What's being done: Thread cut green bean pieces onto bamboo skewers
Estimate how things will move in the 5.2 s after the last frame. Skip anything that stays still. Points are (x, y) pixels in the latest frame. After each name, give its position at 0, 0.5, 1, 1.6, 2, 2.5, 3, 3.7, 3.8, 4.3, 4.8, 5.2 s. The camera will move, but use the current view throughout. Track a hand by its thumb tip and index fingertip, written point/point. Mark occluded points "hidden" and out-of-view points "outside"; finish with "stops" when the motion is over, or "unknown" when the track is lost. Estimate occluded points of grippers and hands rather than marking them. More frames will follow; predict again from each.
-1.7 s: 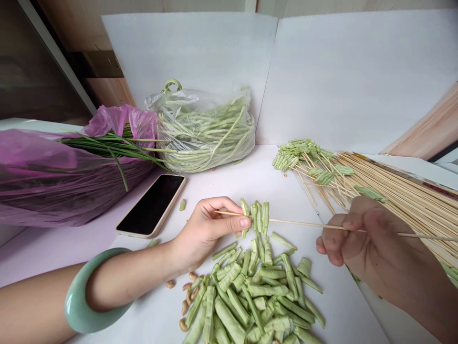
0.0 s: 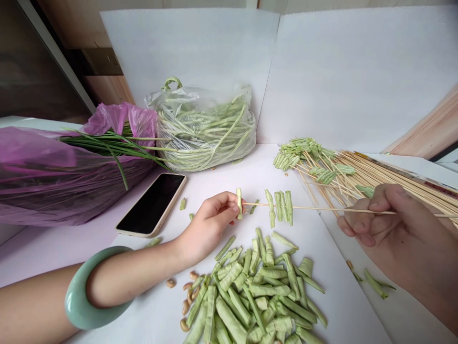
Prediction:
bamboo skewer with bean pieces: (336, 209) (337, 210) (338, 215) (337, 215) (336, 214) (333, 218) (339, 209) (337, 213) (336, 212) (334, 211) stops
cut green bean piece: (270, 207) (270, 207) (269, 210) (271, 213) (272, 215) (264, 216) (276, 207) (272, 211) (272, 211) (269, 206) stops
cut green bean piece: (239, 203) (240, 204) (240, 202) (243, 206) (246, 212) (257, 213) (270, 205) (266, 209) (265, 209) (264, 204) stops
short green bean piece: hidden hidden hidden hidden hidden hidden hidden (233, 211) (235, 205) (237, 201) stops
left hand: (245, 207)/(245, 213) (246, 209)/(245, 213) (247, 211)/(244, 215) (250, 213)/(249, 216) (253, 218)/(252, 218) (252, 223)/(252, 227) (238, 233)/(229, 247) (244, 194)/(235, 207) (244, 196)/(237, 203) (246, 199)/(243, 203) stops
right hand: (378, 189)/(376, 213) (377, 188)/(374, 213) (381, 194)/(385, 221) unknown

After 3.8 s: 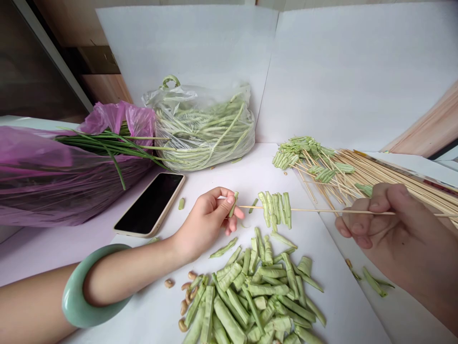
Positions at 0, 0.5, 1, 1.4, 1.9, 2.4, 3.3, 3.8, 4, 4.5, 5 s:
bamboo skewer with bean pieces: (335, 211) (332, 210) (331, 211) (330, 212) (328, 213) (327, 216) (324, 223) (321, 221) (320, 217) (310, 219) (308, 218)
cut green bean piece: (270, 210) (268, 205) (268, 206) (268, 206) (265, 208) (262, 211) (253, 211) (250, 211) (251, 206) (245, 207) (246, 207)
cut green bean piece: (264, 208) (262, 204) (262, 204) (261, 203) (259, 206) (256, 209) (247, 210) (244, 210) (246, 205) (239, 204) (240, 204)
left hand: (242, 195)/(235, 202) (244, 198)/(241, 202) (242, 198)/(241, 201) (244, 199)/(239, 202) (245, 203)/(241, 207) (246, 206)/(242, 211) (250, 207)/(243, 214) (250, 208)/(244, 213) (252, 210)/(247, 215) (256, 213)/(247, 229) (256, 213)/(258, 227)
right hand: (383, 186)/(379, 214) (386, 190)/(378, 214) (382, 194)/(382, 216) (363, 204)/(380, 222) (384, 194)/(372, 222) (382, 196)/(372, 225) (368, 205)/(363, 236) (361, 203)/(355, 232) (356, 200)/(348, 226) (346, 205)/(341, 229) (344, 203)/(337, 226)

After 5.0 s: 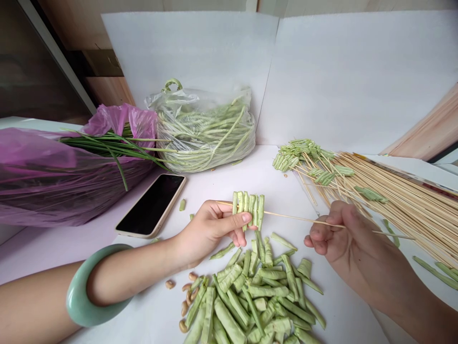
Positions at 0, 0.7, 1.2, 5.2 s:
bamboo skewer with bean pieces: (308, 221) (277, 199) (261, 209) hidden
cut green bean piece: (246, 209) (234, 195) (225, 207) hidden
cut green bean piece: (240, 206) (228, 194) (220, 205) hidden
short green bean piece: (235, 204) (224, 193) (215, 202) hidden
left hand: (257, 215)/(258, 229) (242, 200)/(244, 215) (240, 198)/(248, 218) (252, 218)/(253, 226)
right hand: (343, 206)/(336, 228) (335, 206)/(329, 201) (327, 212)/(317, 215) unknown

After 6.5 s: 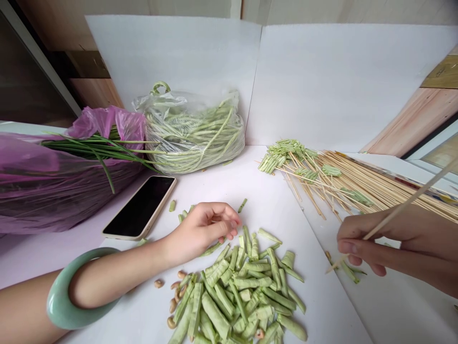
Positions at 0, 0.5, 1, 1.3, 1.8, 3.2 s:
bamboo skewer: (397, 211) (373, 211) (366, 197) (367, 191) (363, 177) (363, 224)
left hand: (241, 226)/(241, 228) (241, 226)/(241, 227) (239, 226)/(240, 225) (237, 229)/(241, 226) (231, 243)/(249, 237) (242, 241)/(244, 241)
right hand: (344, 242)/(373, 273) (299, 221)/(299, 241) (288, 218)/(291, 239) (290, 216)/(293, 238) (296, 206)/(295, 226) (290, 229)/(284, 245)

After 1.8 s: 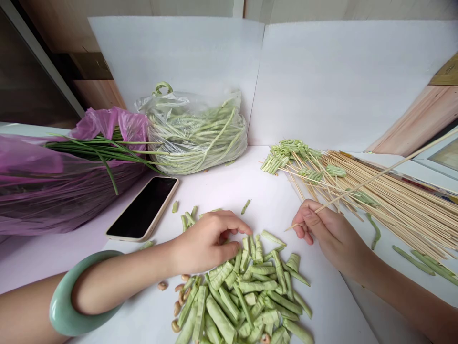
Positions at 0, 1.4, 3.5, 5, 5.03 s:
bamboo skewer: (372, 179) (373, 227) (329, 298) (341, 286) (340, 278)
curved green bean piece: hidden (246, 245) (254, 248) (251, 239) (249, 234)
left hand: (235, 245)/(253, 239) (246, 243)/(249, 244) (252, 247)/(259, 236) (252, 244)/(254, 233) (251, 240)/(252, 230)
right hand: (301, 208)/(301, 228) (295, 232)/(289, 248) (294, 277)/(274, 281) (293, 271)/(287, 256) (297, 267)/(291, 251)

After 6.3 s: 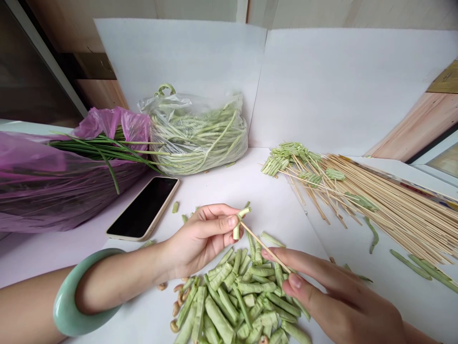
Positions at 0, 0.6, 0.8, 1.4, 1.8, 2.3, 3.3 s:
bamboo skewer: (293, 275) (294, 285) (294, 289) (307, 283) (302, 277) (347, 214) (343, 229)
curved green bean piece: (239, 220) (242, 230) (242, 231) (246, 235) (249, 240) (303, 190) (291, 204)
left hand: (242, 223)/(243, 216) (245, 233)/(244, 225) (247, 241)/(247, 230) (248, 237)/(248, 229) (252, 244)/(251, 232) (234, 265)/(214, 261) (240, 209)/(249, 212)

